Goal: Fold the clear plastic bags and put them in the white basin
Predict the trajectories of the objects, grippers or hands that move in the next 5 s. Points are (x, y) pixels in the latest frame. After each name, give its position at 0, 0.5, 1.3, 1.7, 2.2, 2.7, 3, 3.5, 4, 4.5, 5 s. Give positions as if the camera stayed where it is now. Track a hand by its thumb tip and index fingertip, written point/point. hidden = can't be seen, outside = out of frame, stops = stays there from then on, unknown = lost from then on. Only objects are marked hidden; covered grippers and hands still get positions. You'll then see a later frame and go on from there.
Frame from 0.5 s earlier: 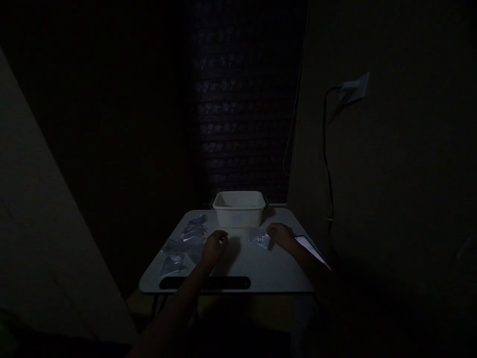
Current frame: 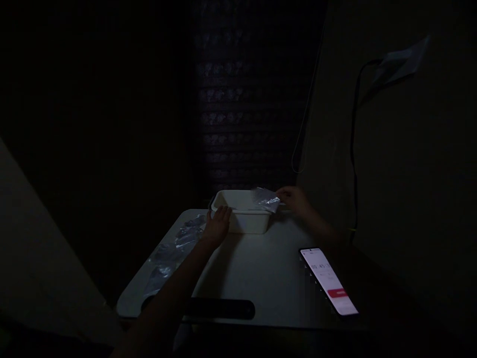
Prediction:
clear plastic bag: (267, 200) (252, 217) (251, 215) (251, 215) (251, 215) (251, 215) (251, 215) hidden hidden hidden hidden
clear plastic bag: hidden hidden hidden hidden hidden hidden hidden hidden (171, 255) (200, 249) (228, 249)
left hand: (226, 221)/(232, 210) (229, 234)/(230, 232) (229, 232)/(232, 228) (230, 231)/(232, 228) (229, 230)/(233, 223) (227, 230)/(231, 213) (223, 234)/(228, 214) (210, 235)/(210, 220) (175, 256)/(176, 257) (194, 230)/(198, 230) (218, 222)/(224, 219)
right hand: (278, 195)/(274, 195) (262, 208)/(259, 211) (280, 202)/(275, 200) (266, 225)/(262, 213) (259, 210)/(256, 200) (254, 208)/(253, 212) (248, 205)/(252, 213) (251, 208)/(248, 209) (258, 229)/(252, 221) (237, 236)/(235, 224) (245, 229)/(243, 228)

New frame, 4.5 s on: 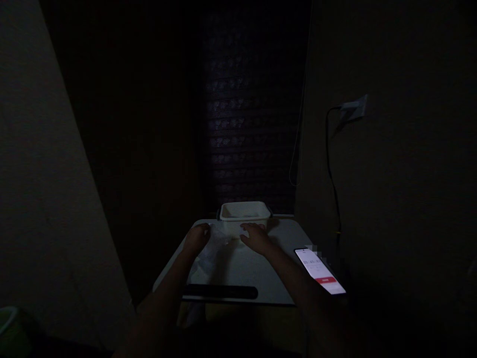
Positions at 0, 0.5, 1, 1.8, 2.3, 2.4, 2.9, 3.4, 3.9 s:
clear plastic bag: (213, 247) (235, 247) (246, 248) (248, 250) (246, 253) (247, 253) (245, 242) (248, 243) (250, 234)
left hand: (209, 232)/(211, 232) (227, 225)/(232, 224) (228, 226)/(231, 227) (239, 232)/(241, 227) (234, 230)/(237, 230) (233, 230)/(236, 231) (229, 223)/(229, 226) (233, 233)/(232, 234) (234, 227)/(233, 228)
right hand: (241, 237)/(239, 228) (247, 231)/(246, 231) (267, 233)/(264, 235) (258, 231)/(255, 233) (263, 235)/(261, 237) (264, 232)/(261, 234) (262, 219)/(260, 222) (264, 219)/(264, 222) (264, 216)/(262, 218)

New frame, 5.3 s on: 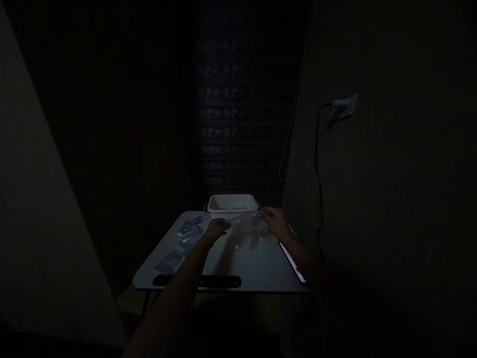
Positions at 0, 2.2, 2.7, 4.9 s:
clear plastic bag: (247, 230) (241, 259) (238, 259) (245, 261)
left hand: (231, 224)/(230, 226) (248, 283)/(244, 265) (246, 289)/(242, 269) (263, 298)/(267, 289)

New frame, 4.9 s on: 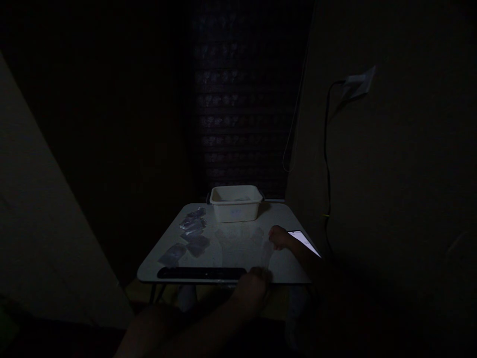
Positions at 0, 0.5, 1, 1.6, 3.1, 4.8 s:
left hand: (267, 289)/(271, 281) (266, 295)/(266, 288) (271, 310)/(269, 306) (275, 294)/(265, 285) (269, 303)/(267, 294) unknown
right hand: (270, 241)/(268, 239) (262, 229)/(261, 230) (252, 231)/(250, 235) (260, 249)/(262, 253) (259, 249)/(260, 251) (263, 244)/(254, 241)

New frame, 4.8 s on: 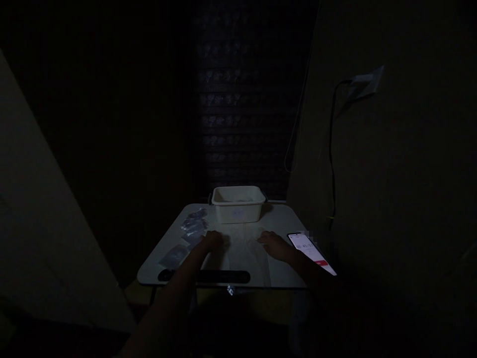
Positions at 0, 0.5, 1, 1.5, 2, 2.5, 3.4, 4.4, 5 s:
right hand: (265, 246)/(256, 243) (234, 262)/(230, 250) (230, 261)/(228, 251) (240, 256)/(239, 252) (243, 255)/(242, 251) (254, 248)/(250, 247) (245, 254)/(246, 242) stops

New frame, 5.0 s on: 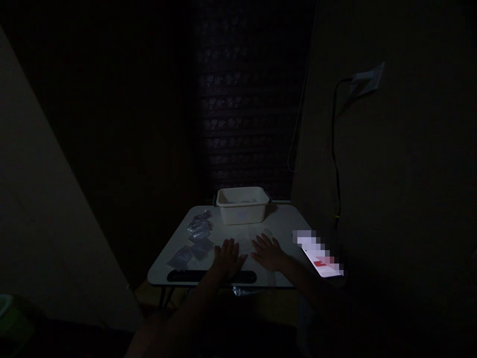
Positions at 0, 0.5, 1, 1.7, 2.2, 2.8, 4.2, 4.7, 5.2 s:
left hand: (244, 258)/(239, 245) (240, 280)/(241, 250) unknown
right hand: (252, 255)/(252, 242) (260, 248)/(257, 238) (287, 279)/(271, 258) (276, 263)/(269, 261) (276, 253)/(274, 260) (277, 263)/(268, 259) (273, 256)/(271, 254) (274, 257)/(269, 245) (272, 253)/(270, 241)

